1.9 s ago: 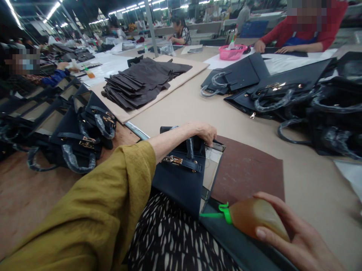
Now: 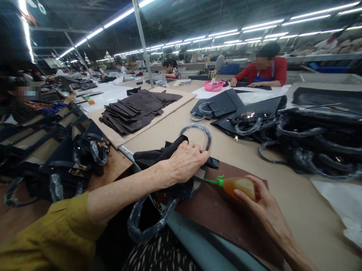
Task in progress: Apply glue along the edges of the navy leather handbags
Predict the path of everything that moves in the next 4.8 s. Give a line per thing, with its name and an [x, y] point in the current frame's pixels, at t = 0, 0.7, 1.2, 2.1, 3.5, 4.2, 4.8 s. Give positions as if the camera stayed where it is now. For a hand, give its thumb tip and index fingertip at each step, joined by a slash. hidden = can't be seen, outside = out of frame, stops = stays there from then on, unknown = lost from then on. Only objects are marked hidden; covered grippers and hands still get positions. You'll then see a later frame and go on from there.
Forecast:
navy leather handbag: [174, 173] [172, 184] stops
amber glue bottle with green nozzle: [238, 187] [238, 192] [238, 194] [238, 198] [239, 208] [240, 216] [242, 219]
left hand: [199, 163]/[201, 159] [194, 172]/[198, 170] [196, 172]/[198, 171] [193, 175]/[198, 173] [197, 176]/[197, 173] stops
right hand: [236, 188]/[242, 177] [235, 193]/[243, 181] [235, 192]/[242, 182] [235, 196]/[241, 187] [237, 203]/[239, 194] [238, 211]/[238, 199] [241, 208]/[240, 203]

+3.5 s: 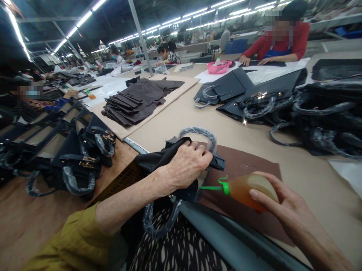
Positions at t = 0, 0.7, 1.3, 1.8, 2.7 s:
amber glue bottle with green nozzle: [251, 192] [252, 200] [254, 203] [254, 209] [259, 210]
right hand: [249, 188]/[250, 178] [250, 195]/[249, 184] [253, 193]/[250, 187] [254, 202]/[250, 191] [255, 206]/[260, 191]

